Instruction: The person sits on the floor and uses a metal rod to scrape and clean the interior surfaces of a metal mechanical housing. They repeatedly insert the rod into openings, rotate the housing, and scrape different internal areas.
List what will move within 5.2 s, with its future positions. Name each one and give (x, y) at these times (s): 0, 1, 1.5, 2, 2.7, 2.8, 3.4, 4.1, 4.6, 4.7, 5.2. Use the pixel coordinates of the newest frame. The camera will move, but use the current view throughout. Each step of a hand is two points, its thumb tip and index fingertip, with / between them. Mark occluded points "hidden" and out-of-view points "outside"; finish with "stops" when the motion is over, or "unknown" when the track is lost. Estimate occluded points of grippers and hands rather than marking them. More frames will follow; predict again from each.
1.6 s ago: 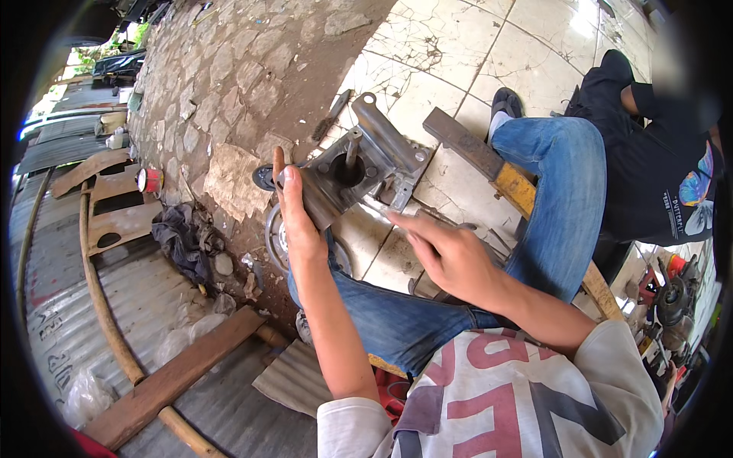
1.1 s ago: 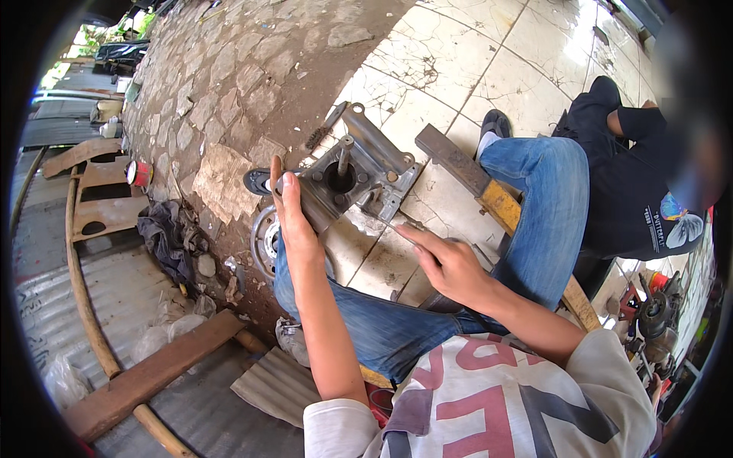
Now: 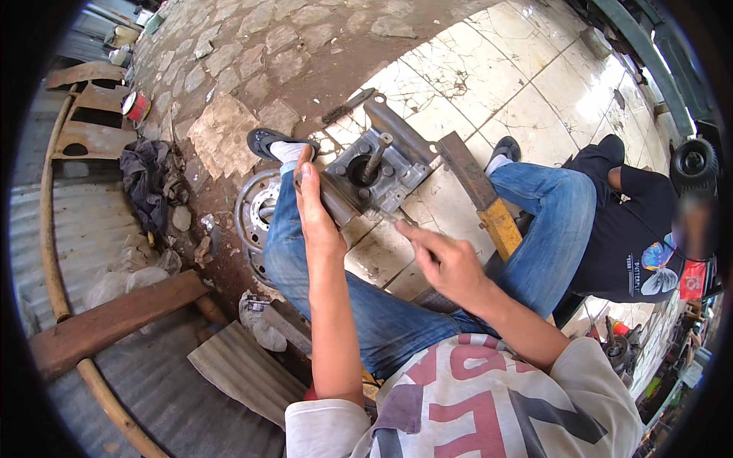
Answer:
small wire brush with metal rod handle: (392, 220) (412, 219) (424, 198) (422, 188) (433, 193) (433, 192) (411, 202) (392, 192) (411, 208) (401, 197) (430, 196)
left hand: (296, 166)/(305, 146) (312, 175)/(324, 151) (315, 188)/(324, 157) (315, 189)/(323, 159) (304, 191)/(313, 161) (305, 190)/(313, 161) (291, 196)/(308, 163) (308, 182)/(327, 155) (308, 176)/(327, 150) (311, 176)/(330, 150) (291, 166)/(314, 142)
right hand: (417, 248)/(401, 223) (449, 235)/(427, 211) (452, 232)/(431, 205) (455, 223)/(433, 198) (451, 219)/(441, 189) (450, 219)/(442, 189) (429, 229)/(418, 198) (415, 223)/(405, 195) (430, 232)/(420, 205) (427, 230)/(417, 203) (443, 228)/(438, 202)

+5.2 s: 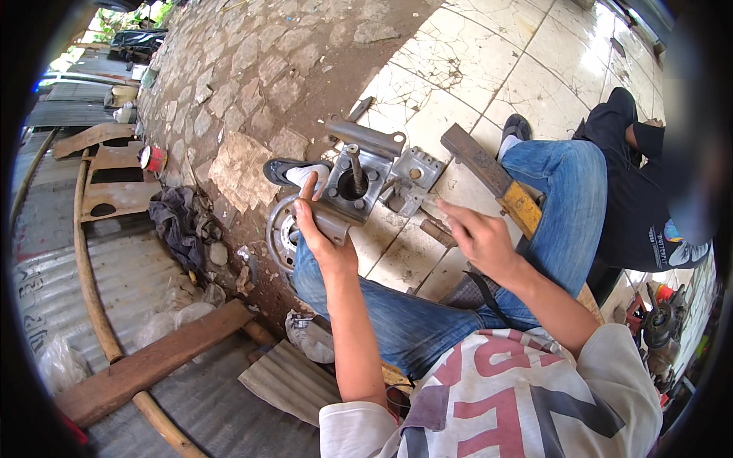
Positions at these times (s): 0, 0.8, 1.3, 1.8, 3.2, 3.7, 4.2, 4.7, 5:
metal housing bracket with central shaft: (354, 183) (358, 188) (355, 185) (356, 182) (362, 183) (361, 180) (366, 181) (358, 180) (366, 173)
small wire brush with metal rod handle: (431, 202) (407, 215) (397, 225) (399, 221) (413, 212) (431, 187) (394, 193) (387, 204) (392, 203)
left hand: (292, 203)/(312, 174) (300, 209)/(315, 175) (296, 211)/(312, 178) (297, 206)/(313, 174) (305, 205)/(322, 176) (309, 202)/(327, 174) (308, 203)/(332, 196) (300, 186)/(323, 189) (339, 159)/(318, 154)
right hand: (451, 230)/(437, 206) (434, 236)/(414, 212) (434, 243)/(412, 218) (434, 239)/(417, 212) (447, 222)/(424, 195) (456, 213)/(431, 188) (436, 214)/(408, 196) (419, 226)/(400, 205) (418, 224)/(403, 198)

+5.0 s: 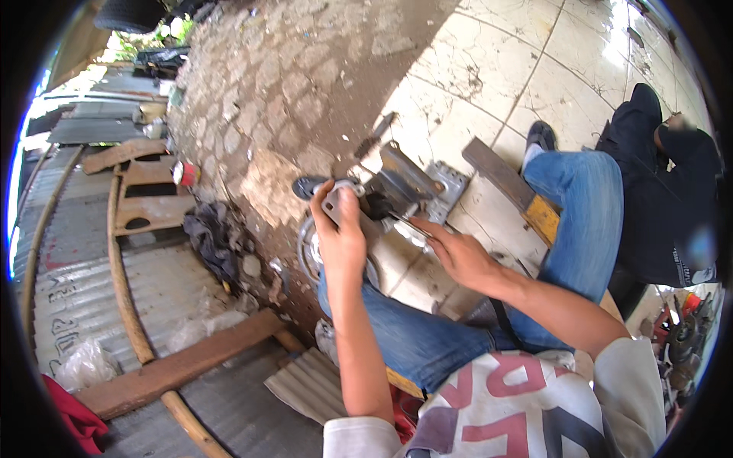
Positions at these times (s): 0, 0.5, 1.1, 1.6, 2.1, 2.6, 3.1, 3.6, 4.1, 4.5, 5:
metal housing bracket with central shaft: (378, 199) (380, 189) (375, 192) (380, 192) (379, 195) (372, 191) (386, 194) (379, 188) (394, 195) stops
small wire brush with metal rod handle: (408, 224) (414, 213) (414, 221) (407, 219) (415, 202) (414, 210) (417, 200) (414, 200) stops
left hand: (349, 189)/(333, 181) (351, 174)/(352, 158) (348, 177)/(359, 182) (350, 181)/(361, 181) (349, 184)/(362, 185) (339, 177)/(355, 178) (351, 180)/(366, 181) (349, 178)/(363, 181) (357, 184)/(372, 188) (350, 180)/(365, 184) (347, 171)/(370, 184)
right hand: (433, 244)/(419, 219) (434, 238)/(420, 208) (440, 242)/(427, 225) (436, 241)/(420, 218) (443, 233)/(421, 207) (441, 230)/(422, 207) (442, 227)/(425, 204) (439, 222)/(423, 203) (435, 226)/(418, 204) stops

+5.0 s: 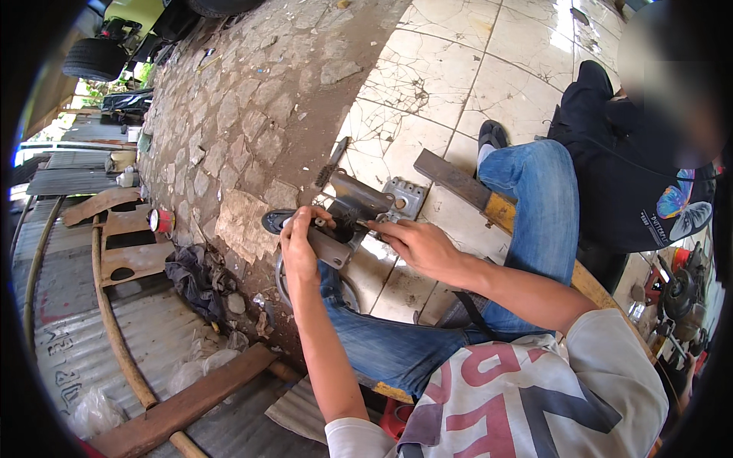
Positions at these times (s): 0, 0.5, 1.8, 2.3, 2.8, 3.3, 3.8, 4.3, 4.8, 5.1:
metal housing bracket with central shaft: (344, 221) (341, 221) (337, 222) (337, 224) (334, 227) (329, 233) (333, 233) (331, 233) (336, 232) (338, 236)
small wire brush with metal rod handle: (365, 224) (361, 225) (385, 241) (376, 242) (380, 244) (377, 254) (371, 239) (372, 240) (369, 235) (363, 244)
left hand: (300, 206)/(323, 214) (301, 206)/(323, 215) (295, 206)/(318, 214) (289, 209)/(314, 215) (289, 215)/(311, 214) (284, 220)/(308, 219) (289, 218)/(311, 218) (288, 219)/(311, 219) (295, 217)/(319, 219) (295, 218)/(324, 221)
right hand: (389, 242)/(374, 227) (388, 243)/(373, 227) (393, 252)/(395, 239) (397, 250)/(388, 239) (389, 262)/(382, 254) (386, 262)/(382, 256) (386, 253)/(379, 249) (387, 248)/(385, 244) (387, 240)/(383, 235) (381, 241)/(377, 238)

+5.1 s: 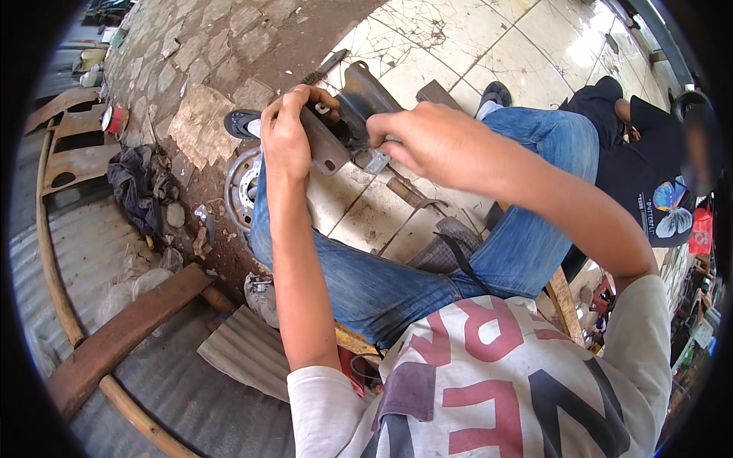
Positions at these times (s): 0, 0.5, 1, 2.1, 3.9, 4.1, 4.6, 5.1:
metal housing bracket with central shaft: (345, 124) (340, 120) (356, 126) (330, 133) (330, 132) (321, 124) (325, 123) (331, 133)
small wire brush with metal rod handle: (372, 142) (420, 177) (390, 161) (362, 173) (387, 166) (388, 169) (387, 171) (375, 172)
left hand: (299, 86)/(331, 102) (293, 87)/(320, 99) (307, 94)/(333, 106) (266, 107)/(297, 109) (270, 119)/(289, 128) (255, 123)/(274, 128) (248, 136)/(269, 137) (258, 142)/(268, 122)
right hand: (398, 143)/(391, 139) (440, 191)/(433, 184) (399, 176)/(397, 166) (386, 185)/(384, 178) (403, 182)/(395, 166) (403, 183)/(394, 166) (400, 185)/(390, 162) (405, 194)/(386, 173)

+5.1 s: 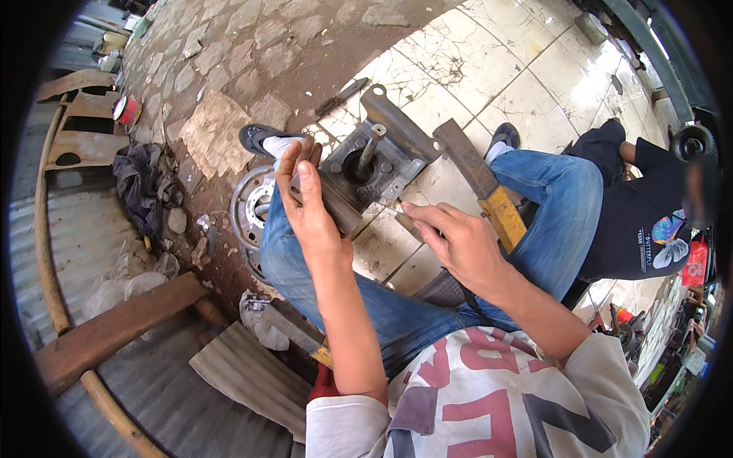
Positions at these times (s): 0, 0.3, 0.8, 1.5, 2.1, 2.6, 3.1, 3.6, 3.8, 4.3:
metal housing bracket with central shaft: (362, 164) (362, 165) (369, 171) (347, 183) (316, 195) (330, 205) (369, 205) (367, 225) (372, 225) (373, 207)
small wire brush with metal rod handle: (399, 206) (389, 204) (383, 204) (383, 223) (406, 210) (376, 135) (392, 115) (372, 138) (367, 141) (390, 111)
left hand: (291, 163)/(298, 143) (303, 174)/(303, 151) (316, 185)/(296, 165) (279, 204)/(276, 178) (247, 223)/(275, 196) (257, 242)/(275, 208) (295, 242)/(310, 205) (350, 238)/(322, 180) (374, 244)/(318, 172) (369, 200)/(313, 169)
right hand: (425, 230)/(410, 208) (415, 230)/(401, 201) (410, 222)/(396, 203) (405, 242)/(395, 223) (410, 229)/(406, 200) (386, 163)/(384, 139) (380, 151)/(391, 146) (365, 172)/(379, 160) (361, 177)/(373, 162) (381, 144)/(390, 111)

